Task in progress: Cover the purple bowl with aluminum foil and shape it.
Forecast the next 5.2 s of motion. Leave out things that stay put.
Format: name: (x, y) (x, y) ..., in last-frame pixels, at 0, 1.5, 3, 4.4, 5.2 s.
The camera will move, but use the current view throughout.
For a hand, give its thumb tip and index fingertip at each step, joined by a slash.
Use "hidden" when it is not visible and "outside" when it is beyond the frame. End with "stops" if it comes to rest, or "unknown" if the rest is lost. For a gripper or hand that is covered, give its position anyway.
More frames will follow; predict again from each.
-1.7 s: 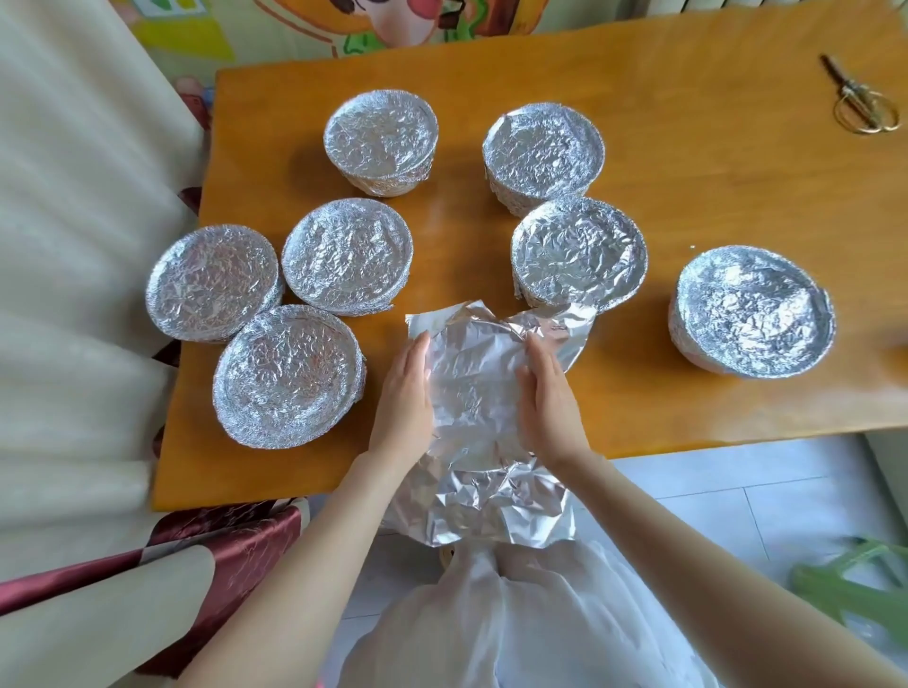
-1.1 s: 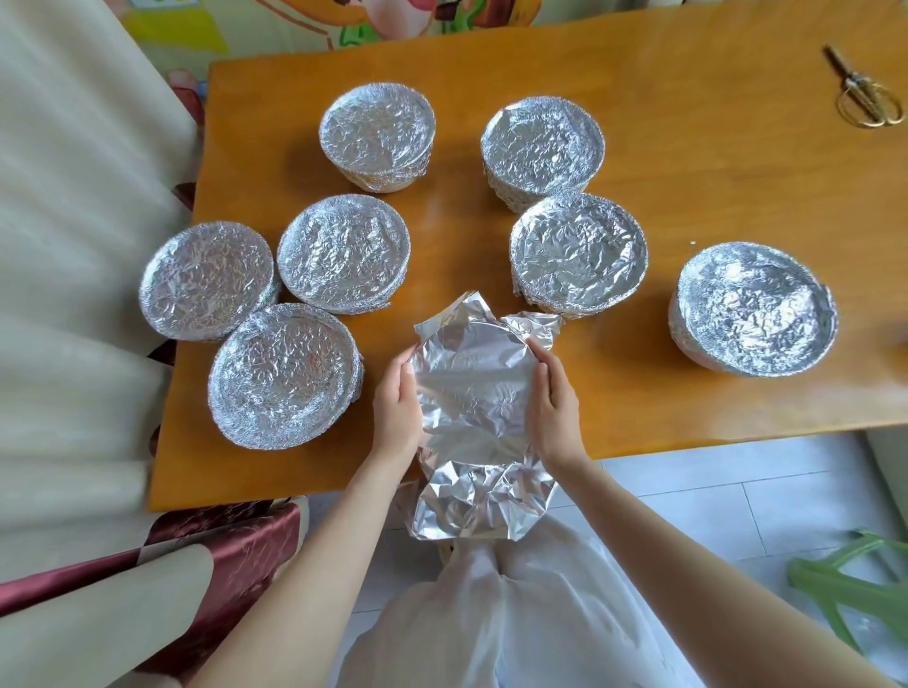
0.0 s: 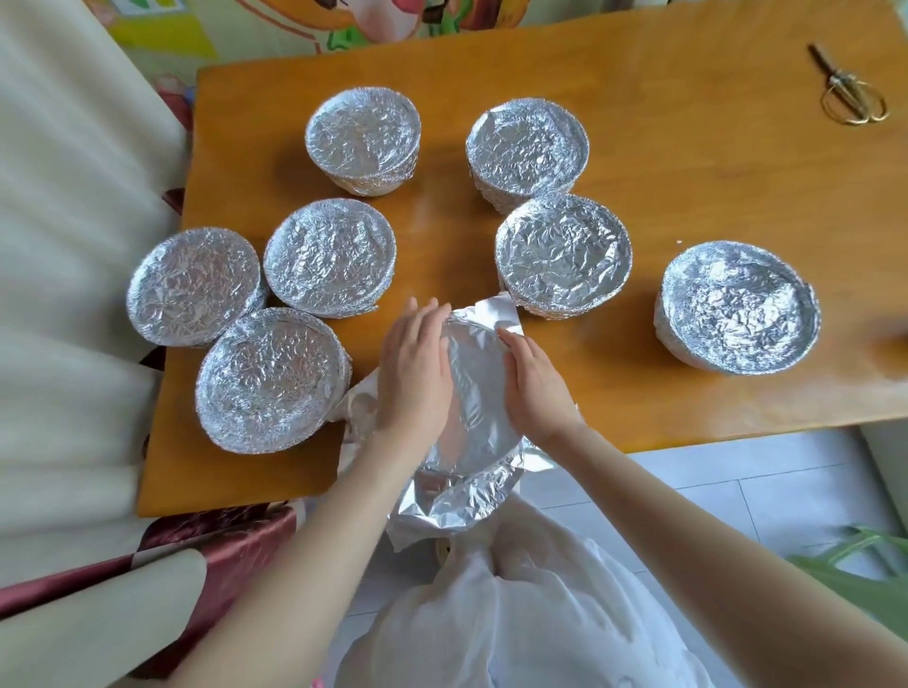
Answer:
left hand: (435, 334)/(440, 303) (383, 383)/(400, 371) (412, 336)/(416, 316) (412, 352)/(420, 341) (413, 352)/(419, 340)
right hand: (512, 353)/(500, 329) (524, 358)/(506, 378) (487, 333)/(474, 317) (458, 347)/(434, 326) (466, 327)/(482, 350)

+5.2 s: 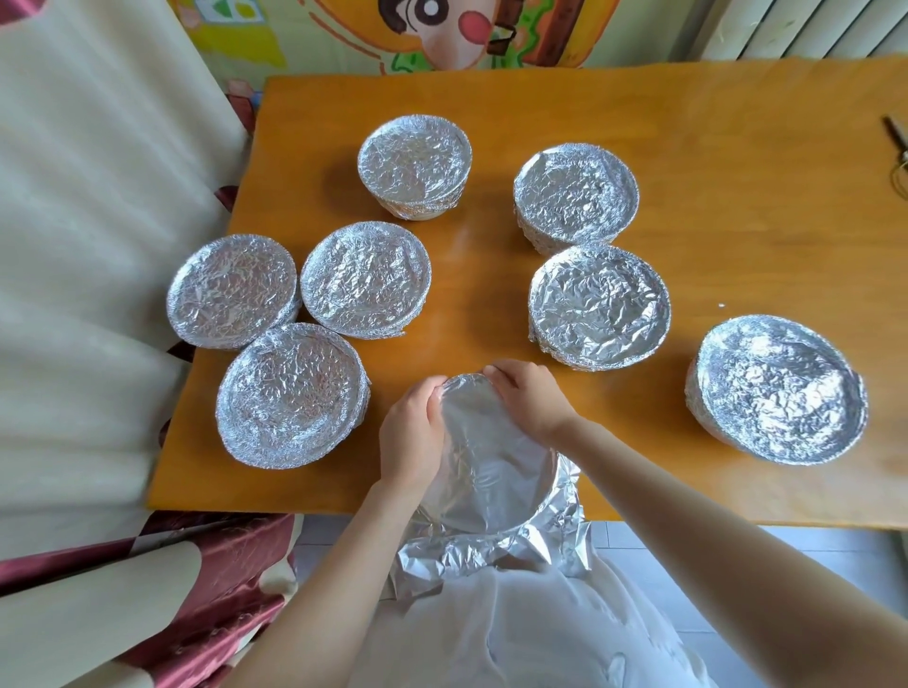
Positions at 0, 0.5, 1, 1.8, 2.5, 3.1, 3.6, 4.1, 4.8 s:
bowl covered with smooth aluminum foil: (482, 457) (475, 444) (474, 452) (478, 427) (474, 425) (474, 438) (476, 441) (464, 439) (466, 441)
left hand: (433, 386)/(442, 374) (429, 376)/(441, 353) (440, 380)/(452, 367) (401, 389)/(407, 361) (419, 358)/(430, 353) (435, 356)/(448, 351) (442, 356)/(454, 355) (438, 351)/(442, 377) (437, 355)/(455, 363)
right hand: (490, 368)/(504, 395) (505, 365)/(490, 369) (484, 367)/(470, 365) (493, 346)/(484, 350) (483, 343)/(486, 356) (466, 347)/(459, 358) (470, 335)/(465, 353) (470, 338)/(459, 349) (484, 352)/(485, 377)

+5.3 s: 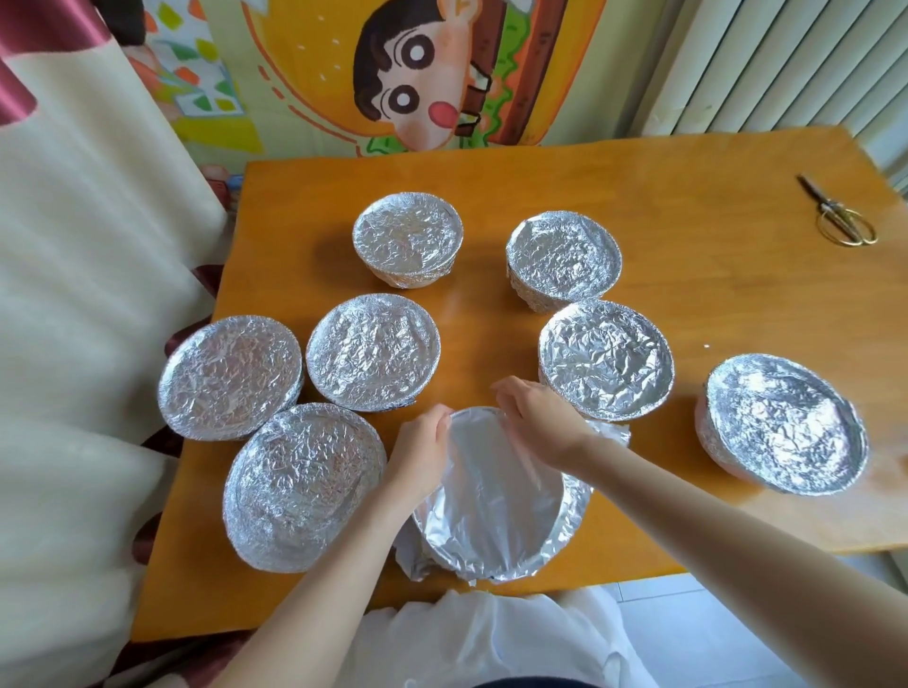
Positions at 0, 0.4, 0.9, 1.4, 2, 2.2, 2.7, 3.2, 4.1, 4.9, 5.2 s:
bowl covered with smooth aluminum foil: (492, 494) (491, 493) (489, 524) (490, 524) (486, 494) (480, 506) (486, 541) (496, 545) (501, 543) (479, 501) (480, 520)
left hand: (441, 411)/(450, 412) (425, 422)/(435, 417) (452, 430)/(458, 432) (454, 432)/(451, 463) (415, 438)/(430, 416) (413, 442)/(420, 427) (447, 448)/(458, 460) (464, 446)/(464, 472) (459, 446)/(466, 474) (411, 429)/(420, 431) (434, 436)/(445, 456)
right hand: (503, 391)/(495, 392) (478, 435)/(470, 390) (492, 436)/(500, 461) (480, 421)/(503, 458) (490, 418)/(483, 397) (484, 422)/(467, 410) (476, 432)/(468, 436) (492, 430)/(499, 465) (495, 409)/(480, 454) (495, 417)/(484, 418) (494, 431)/(478, 439)

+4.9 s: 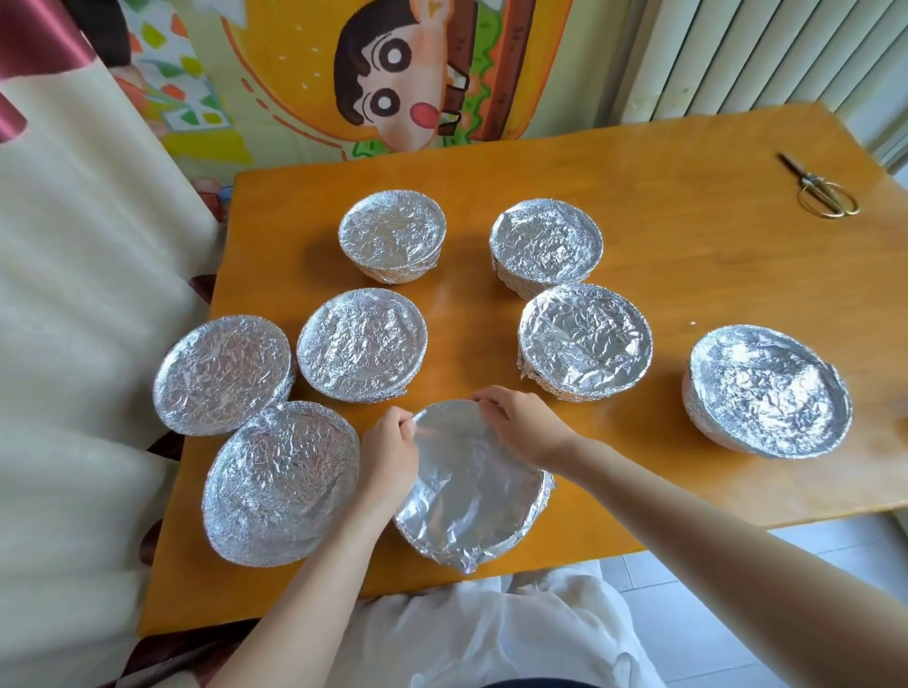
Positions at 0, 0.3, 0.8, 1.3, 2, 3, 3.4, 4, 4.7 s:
bowl covered with smooth aluminum foil: (471, 482) (472, 500) (483, 507) (489, 498) (496, 498) (481, 488) (472, 481) (469, 501) (485, 499)
left hand: (401, 415)/(410, 418) (424, 420)/(436, 440) (444, 416)/(440, 455) (458, 409)/(444, 445) (471, 411)/(454, 447) (412, 416)/(421, 410) (412, 415)/(421, 398) (432, 414)/(445, 432) (455, 404)/(453, 439)
right hand: (482, 399)/(473, 402) (482, 414)/(468, 423) (478, 397)/(490, 428) (487, 406)/(488, 404) (468, 379)/(471, 420) (488, 401)/(483, 403) (475, 401)/(470, 398) (454, 377)/(461, 427) (464, 357)/(466, 426)

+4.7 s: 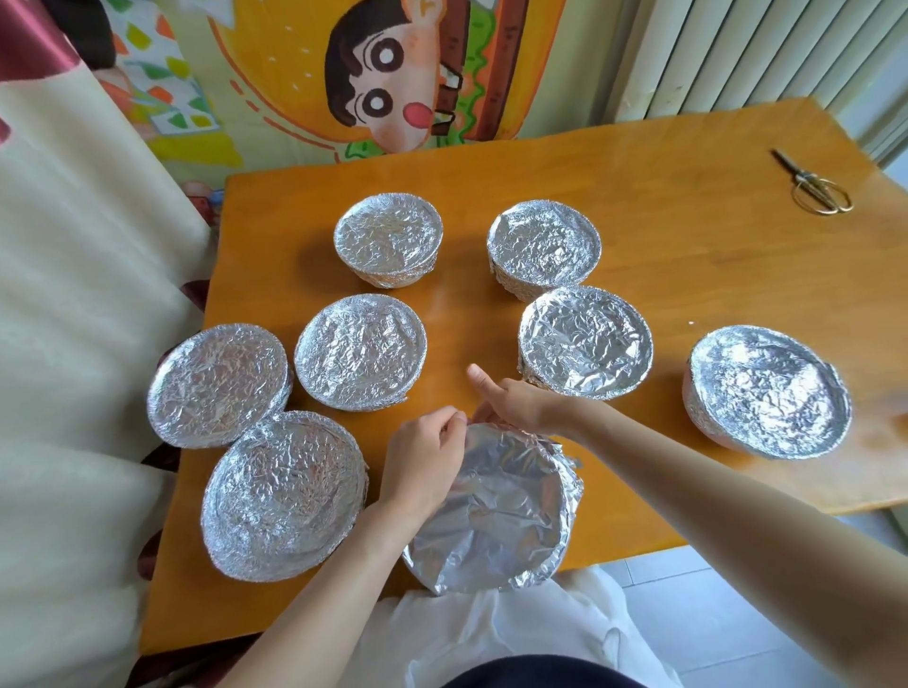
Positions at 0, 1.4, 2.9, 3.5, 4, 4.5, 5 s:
bowl covered with smooth aluminum foil: (490, 508) (490, 505) (514, 513) (498, 507) (485, 507) (478, 498) (487, 503)
left hand: (457, 412)/(456, 448) (436, 428)/(445, 416) (475, 427)/(487, 428) (441, 426)/(453, 421) (423, 435)/(434, 431) (451, 412)/(466, 409) (435, 420)/(447, 410)
right hand: (465, 364)/(468, 433) (474, 396)/(499, 435) (478, 384)/(480, 448) (490, 380)/(495, 446) (464, 403)/(485, 431) (500, 406)/(487, 399) (483, 420)/(469, 421)

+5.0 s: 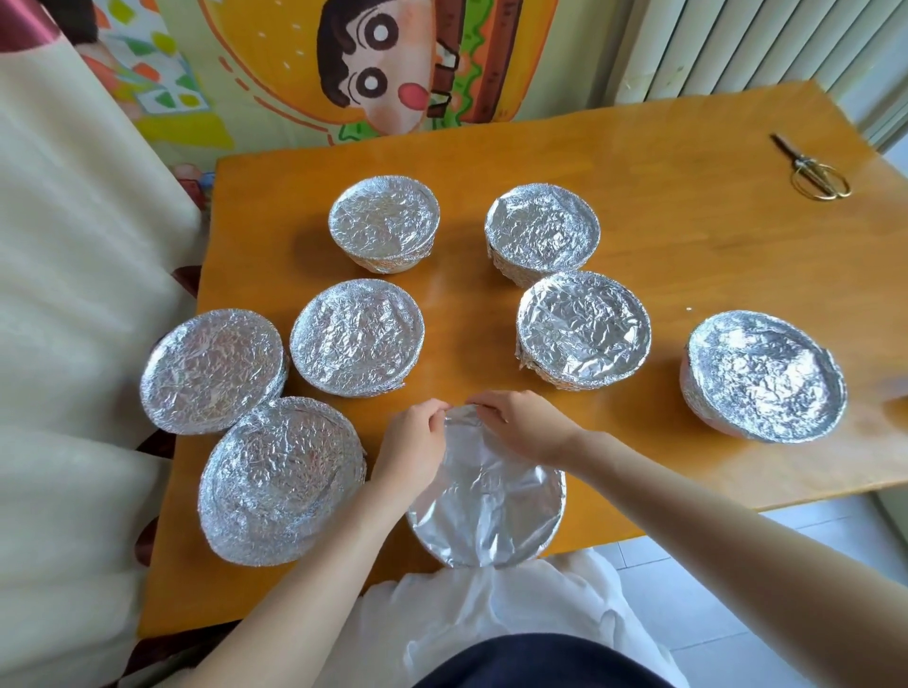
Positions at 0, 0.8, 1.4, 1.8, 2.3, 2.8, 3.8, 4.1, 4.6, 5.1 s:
bowl covered with smooth aluminum foil: (485, 488) (506, 492) (505, 491) (502, 488) (512, 509) (533, 505) (541, 497) (530, 496) (500, 490) (500, 491)
left hand: (433, 406)/(445, 396) (459, 410)/(477, 409) (456, 408)/(472, 405) (450, 416)/(457, 391) (464, 425)/(475, 419) (479, 426)/(487, 422) (490, 423)/(503, 427) (477, 421)/(487, 421) (419, 434)/(428, 435) (459, 418)/(457, 397)
right hand: (481, 405)/(467, 406) (482, 367)/(482, 423) (486, 367)/(486, 411) (504, 398)/(492, 404) (508, 419)/(496, 428) (511, 417)/(526, 440) (484, 372)/(492, 432) (477, 367)/(477, 438) (489, 429)/(477, 394) (482, 406)/(487, 416)

